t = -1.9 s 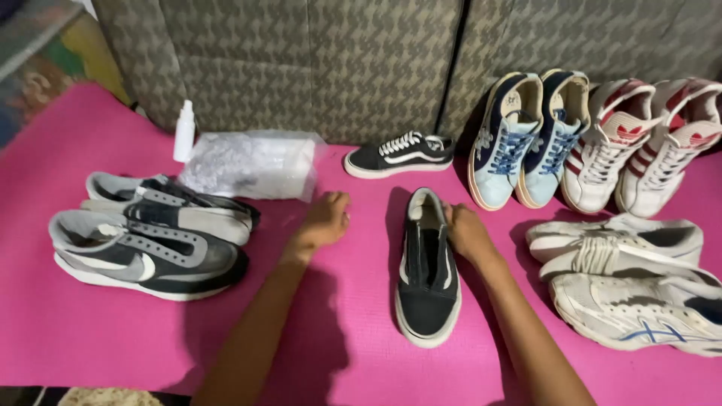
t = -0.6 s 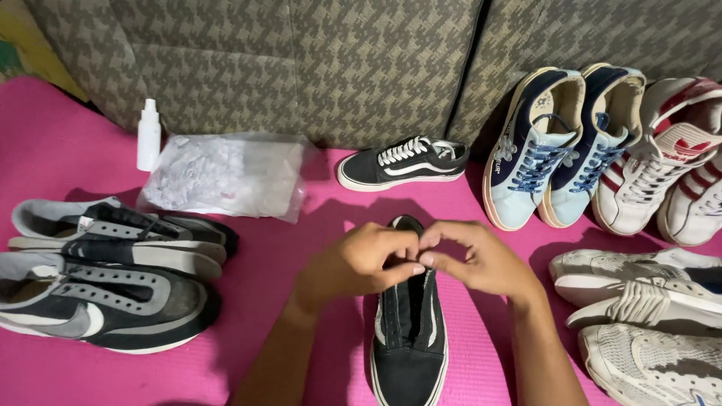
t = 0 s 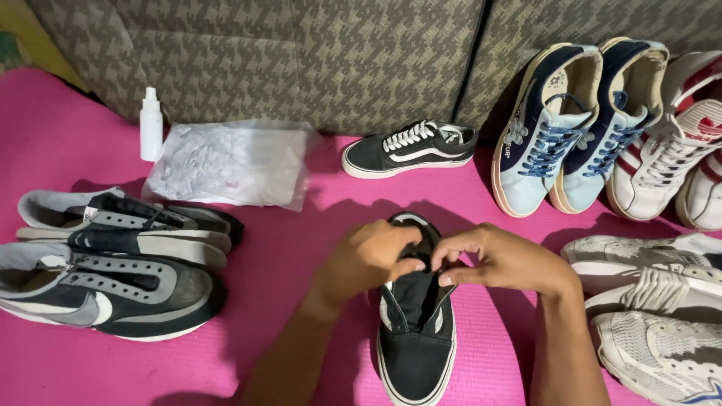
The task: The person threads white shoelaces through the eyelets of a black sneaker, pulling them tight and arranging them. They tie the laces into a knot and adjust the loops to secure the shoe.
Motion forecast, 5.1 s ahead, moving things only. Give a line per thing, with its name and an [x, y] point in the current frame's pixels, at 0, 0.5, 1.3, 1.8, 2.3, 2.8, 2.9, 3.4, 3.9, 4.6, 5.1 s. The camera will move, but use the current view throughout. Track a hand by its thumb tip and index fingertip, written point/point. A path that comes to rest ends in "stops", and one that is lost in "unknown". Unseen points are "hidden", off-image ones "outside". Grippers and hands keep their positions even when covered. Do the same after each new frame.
black sneaker with white stripe: [415, 310] [413, 310] [417, 313] [416, 314] [415, 307] [419, 306] [421, 307] [417, 307] [418, 283] [412, 259] [413, 258]
white shoelace: hidden hidden [393, 292] [400, 300] [446, 225] [478, 264] [476, 271] stops
left hand: [414, 266]/[418, 242] [421, 266]/[431, 253] [395, 347]/[389, 348] [400, 345]/[393, 348] [403, 336]/[406, 324] [400, 343]/[418, 311] [403, 342]/[417, 304] [399, 284]/[421, 243] [409, 253]/[416, 238] [423, 186]/[420, 202] [418, 185]/[411, 204]
right hand: [442, 279]/[443, 275] [452, 273]/[453, 268] [452, 299]/[405, 279] [445, 303]/[399, 297] [467, 234]/[466, 207] [506, 293]/[480, 251] [504, 282]/[469, 230] [430, 283]/[416, 260] [425, 241]/[428, 235] [424, 199]/[421, 189] [498, 209]/[494, 201]

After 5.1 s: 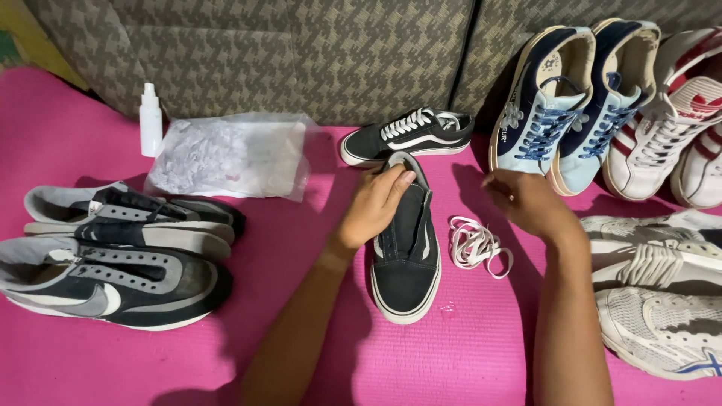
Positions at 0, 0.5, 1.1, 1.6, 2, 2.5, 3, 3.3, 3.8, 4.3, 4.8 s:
white shoelace: [476, 245] [475, 234] [473, 210] [453, 228] [477, 210] [450, 220] [471, 218] [442, 227] [458, 225] [433, 223] [461, 222]
left hand: [411, 174]/[405, 194] [424, 186]/[418, 172] [441, 220]/[451, 213] [442, 229]/[451, 219] [421, 217]/[428, 212] [440, 224]/[447, 213] [424, 215]/[426, 230] [436, 225]/[445, 215] [422, 213]/[424, 225] [421, 213]/[428, 207] [393, 221]/[411, 223]
right hand: [490, 197]/[486, 190] [474, 215]/[466, 201] [510, 210]/[506, 205] [450, 255]/[437, 247] [620, 215]/[598, 242] [433, 251]/[431, 249] [549, 151]/[529, 169] [440, 234]/[433, 209] [466, 211]/[457, 207] [431, 229]/[428, 228] [399, 257]/[387, 259]

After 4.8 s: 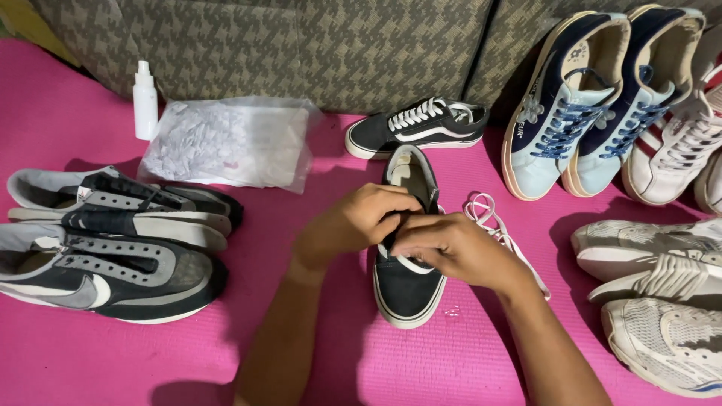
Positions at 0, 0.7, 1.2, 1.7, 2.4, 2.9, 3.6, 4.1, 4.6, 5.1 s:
black sneaker with white stripe: [410, 239] [406, 238] [405, 237] [410, 241] [407, 240] [407, 240] [407, 236] [412, 266] [416, 287] [414, 289]
white shoelace: [490, 228] [488, 226] [489, 230] [489, 221] [488, 232] [488, 234] [492, 228] [492, 228] [447, 295] [448, 294]
left hand: [402, 215]/[422, 217] [397, 218]/[422, 212] [394, 219]/[416, 219] [390, 265]/[396, 241] [391, 262]/[388, 243] [389, 257]/[384, 243] [390, 158]/[385, 140] [407, 184]/[414, 165] [415, 196]/[421, 192] [407, 187]/[409, 179]
right hand: [407, 253]/[394, 256] [405, 255]/[390, 260] [411, 260]/[398, 262] [412, 252]/[408, 247] [407, 254]/[396, 256] [404, 255]/[390, 255] [403, 247]/[405, 243] [408, 252]/[410, 249] [426, 189]/[426, 182] [418, 206]/[419, 168]

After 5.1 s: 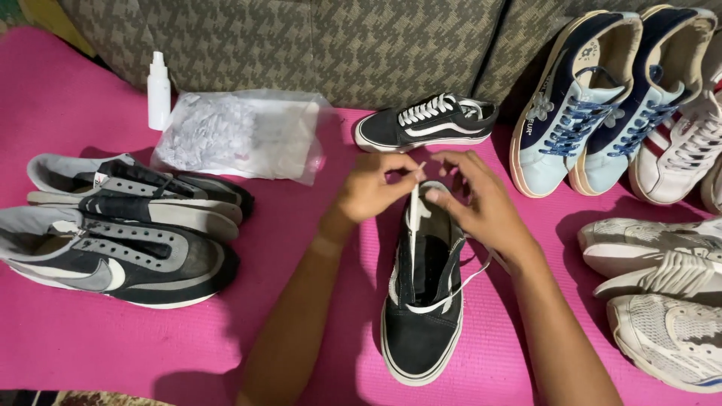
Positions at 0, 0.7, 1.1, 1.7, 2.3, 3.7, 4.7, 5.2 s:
black sneaker with white stripe: [424, 282] [421, 260] stops
white shoelace: [457, 288] [465, 266] [460, 274] [453, 313] [437, 311] [438, 302] [430, 291] [433, 291]
left hand: [417, 179]/[419, 171] [390, 163]/[389, 152] [419, 183]/[429, 179] [424, 311]/[427, 312] [401, 321]/[410, 318] [418, 312]/[412, 315] [428, 312]/[430, 299] [430, 302]/[419, 304]
right hand: [429, 198]/[431, 160] [454, 198]/[456, 190] [465, 296]/[458, 286] [492, 323]/[500, 325] [475, 319]/[475, 322] [465, 308]/[465, 313] [459, 304]/[454, 307] [455, 296]/[463, 302]

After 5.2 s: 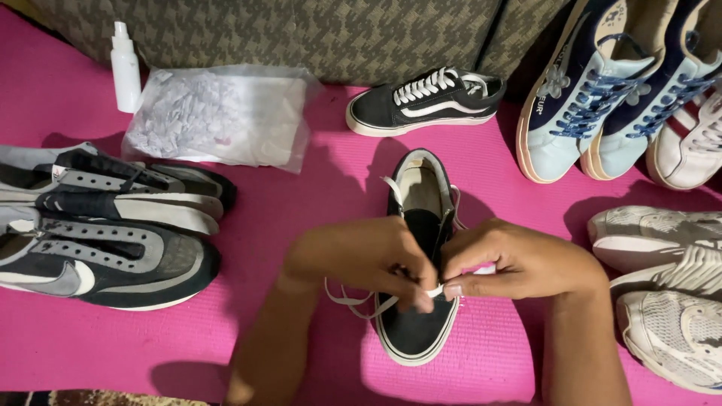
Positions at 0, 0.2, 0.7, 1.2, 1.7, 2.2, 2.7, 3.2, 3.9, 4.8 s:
white shoelace: [429, 293] [413, 279] [381, 303] [384, 301] [377, 294] [372, 300] [366, 300] [376, 267] [380, 271] [380, 288]
left hand: [426, 310]/[414, 310] [395, 303]/[406, 293] [425, 305]/[428, 308] [427, 288]/[404, 295] [411, 287]/[432, 247] [420, 282]/[431, 276] [408, 286]/[412, 292] [339, 269]/[341, 267] [379, 273]/[394, 255] [405, 281]/[415, 263]
right hand: [453, 298]/[462, 305] [459, 291]/[456, 297] [450, 295]/[451, 300] [450, 297]/[447, 299] [453, 294]/[450, 297] [450, 291]/[453, 294] [451, 293]/[446, 292] [473, 282]/[472, 286] [461, 281]/[462, 288] [453, 288]/[453, 292]

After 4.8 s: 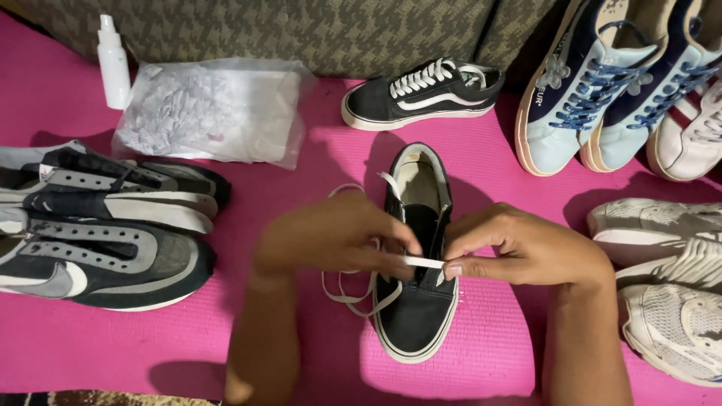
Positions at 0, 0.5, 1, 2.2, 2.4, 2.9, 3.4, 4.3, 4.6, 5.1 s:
white shoelace: [378, 282] [378, 272] [366, 289] [365, 290] [366, 290] [368, 288] [373, 264] stops
left hand: [403, 274]/[414, 256] [386, 260]/[390, 266] [398, 272]/[412, 269] [399, 271]/[406, 266] [395, 274]/[403, 272] [393, 272]/[403, 268] [391, 242]/[386, 242] [405, 246]/[405, 240] [400, 251]/[409, 243] [396, 248]/[406, 245]
right hand: [453, 280]/[452, 285] [457, 273]/[448, 276] [452, 270]/[434, 264] [457, 287]/[441, 283] [461, 287]/[440, 284] [461, 288]/[441, 285] [460, 298]/[441, 293] [456, 293]/[431, 283] [452, 290]/[432, 281] [456, 276]/[439, 270]

